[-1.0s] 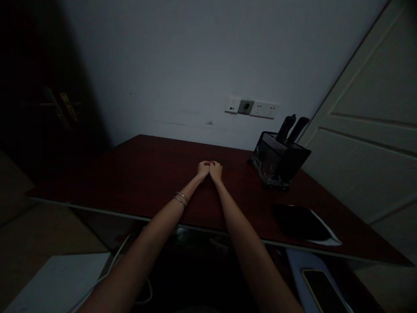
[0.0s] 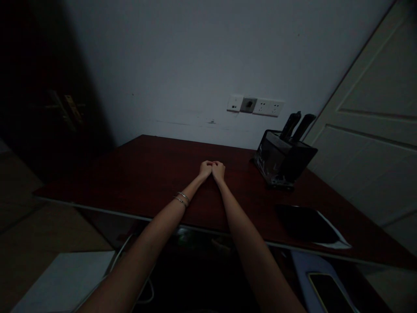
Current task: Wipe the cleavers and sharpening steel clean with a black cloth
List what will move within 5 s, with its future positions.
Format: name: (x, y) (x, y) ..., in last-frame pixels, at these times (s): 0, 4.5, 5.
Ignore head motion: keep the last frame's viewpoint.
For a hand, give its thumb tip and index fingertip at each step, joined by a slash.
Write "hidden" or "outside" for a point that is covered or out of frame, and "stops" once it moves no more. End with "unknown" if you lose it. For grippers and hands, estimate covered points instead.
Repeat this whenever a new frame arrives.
black and steel knife block: (284, 160) (161, 140) (163, 140)
left hand: (212, 167)/(215, 164) (148, 115)/(159, 119) (118, 76)/(118, 65)

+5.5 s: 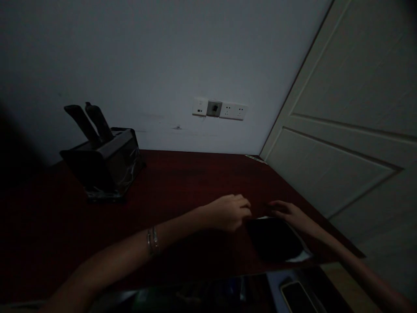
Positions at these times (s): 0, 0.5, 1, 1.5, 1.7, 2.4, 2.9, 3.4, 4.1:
black cloth with white underside: (276, 239) (282, 239) (213, 221) (78, 236) (57, 243) (65, 245) stops
left hand: (242, 219)/(249, 218) (258, 249)/(261, 248) (188, 218)/(198, 221) (27, 237)/(59, 235) (4, 246)/(38, 241) (131, 211)/(141, 210) (177, 183)/(177, 177) stops
right hand: (271, 210)/(267, 206) (287, 228)/(280, 213) (227, 212)/(227, 198) (111, 224)/(120, 207) (92, 230)/(102, 211) (177, 188)/(176, 187) (214, 185)/(215, 180) stops

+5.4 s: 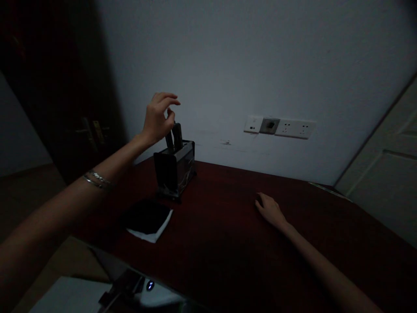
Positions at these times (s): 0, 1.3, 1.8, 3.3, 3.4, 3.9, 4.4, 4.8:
black-handled cleaver: (169, 142) (167, 136) (167, 132) (159, 113) (158, 110) (146, 92) (194, 97) (248, 137)
left hand: (171, 113)/(181, 105) (169, 141)/(173, 140) (168, 135)/(172, 134) (160, 89)/(162, 91) (158, 86)/(161, 88) (146, 49)/(150, 56) (201, 56)/(204, 61) (256, 121)/(255, 118)
right hand: (257, 201)/(257, 195) (255, 203)/(255, 198) (256, 203)/(255, 198) (256, 204)/(254, 198) (255, 204)/(254, 198) (259, 196)/(256, 194) (282, 136)/(269, 142) (286, 137)/(267, 147)

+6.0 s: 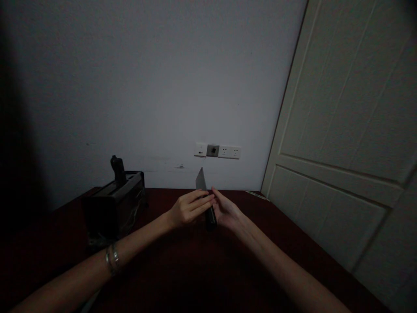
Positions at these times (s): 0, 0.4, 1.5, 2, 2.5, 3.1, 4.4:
black cloth with white underside: hidden hidden (55, 312) (59, 308) (118, 241) (192, 206) (199, 205)
black-handled cleaver: (205, 191) (203, 191) (204, 212) (202, 221) (199, 225) (196, 232) (202, 233)
left hand: (204, 212)/(214, 205) (206, 220)/(213, 218) (62, 265)/(66, 263) (54, 285)/(33, 293) (135, 206)/(128, 210) (195, 197)/(193, 196) (211, 212)/(208, 191)

